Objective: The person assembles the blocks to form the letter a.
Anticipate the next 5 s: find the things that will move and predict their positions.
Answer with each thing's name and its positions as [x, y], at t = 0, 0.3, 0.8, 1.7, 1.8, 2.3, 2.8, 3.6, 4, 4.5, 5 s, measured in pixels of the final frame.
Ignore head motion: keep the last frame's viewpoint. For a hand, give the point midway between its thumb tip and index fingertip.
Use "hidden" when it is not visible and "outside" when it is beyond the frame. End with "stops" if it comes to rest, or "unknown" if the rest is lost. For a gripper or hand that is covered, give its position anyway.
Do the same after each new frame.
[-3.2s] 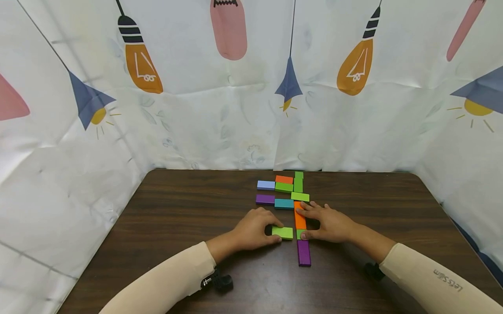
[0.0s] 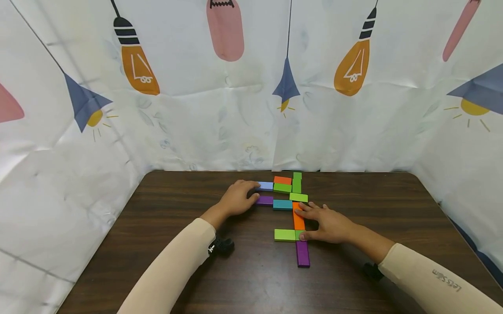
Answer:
light blue block: [265, 186] [260, 188] [247, 189] [238, 195] [237, 196] [244, 203] [255, 213] [262, 228] [263, 233] stops
left hand: [252, 191] [247, 191] [236, 194] [228, 198] [227, 199] [234, 207] [244, 217] [252, 232] [253, 236] stops

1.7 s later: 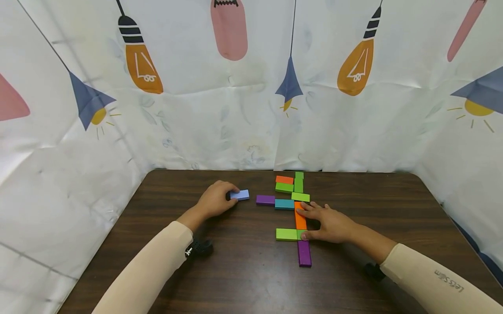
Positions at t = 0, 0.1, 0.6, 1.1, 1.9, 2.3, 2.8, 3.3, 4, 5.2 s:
light blue block: [240, 194] [240, 195] [247, 202] [257, 213] [264, 227] [265, 232] stops
left hand: [230, 197] [230, 198] [236, 206] [246, 216] [254, 231] [255, 235] [256, 237] [257, 237] [261, 222] [272, 199]

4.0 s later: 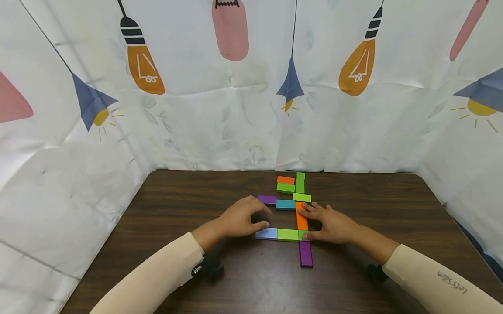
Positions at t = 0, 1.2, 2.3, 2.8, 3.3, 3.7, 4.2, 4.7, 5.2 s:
green block: [285, 188] [286, 187] [267, 186] [254, 188] [248, 190] [243, 195] [243, 198] [241, 202] [240, 209]
left hand: [262, 222] [274, 199] [255, 198] [243, 198] [238, 200] [234, 203] [235, 201] [234, 205] [232, 215]

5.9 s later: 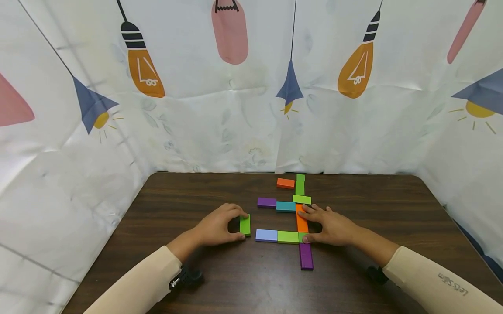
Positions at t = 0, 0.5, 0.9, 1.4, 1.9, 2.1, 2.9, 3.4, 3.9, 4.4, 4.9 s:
green block: [245, 225] [246, 232] [246, 237] [248, 243] [249, 246] stops
left hand: [238, 229] [239, 236] [240, 241] [242, 248] [244, 250] [244, 250] [246, 227] [256, 205] [270, 197] [276, 193] [273, 194]

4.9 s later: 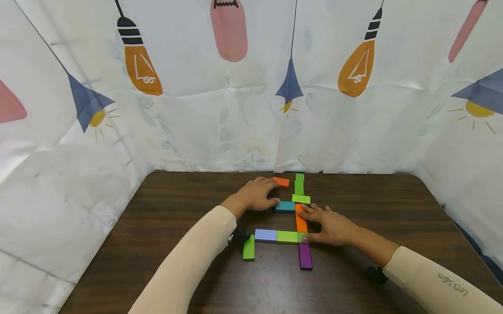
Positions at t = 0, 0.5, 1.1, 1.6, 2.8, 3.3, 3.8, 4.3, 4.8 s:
red-orange block: [281, 182] [266, 182] [251, 188] [245, 192] [240, 203] [239, 205] [237, 207] [242, 219] [251, 239]
left hand: [272, 193] [257, 195] [242, 199] [236, 204] [233, 206] [232, 208] [229, 211] [232, 226] [241, 249]

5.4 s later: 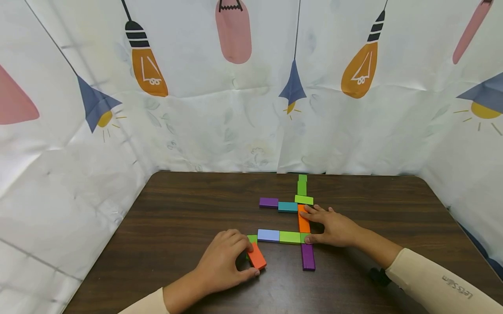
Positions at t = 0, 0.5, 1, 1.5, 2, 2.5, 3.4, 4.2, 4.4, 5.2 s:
red-orange block: [257, 256] [258, 267] [257, 275] [259, 278] [262, 275] stops
left hand: [247, 267] [249, 278] [248, 286] [247, 286] [248, 278] [249, 276] [251, 276] [250, 277] [248, 277] [246, 280]

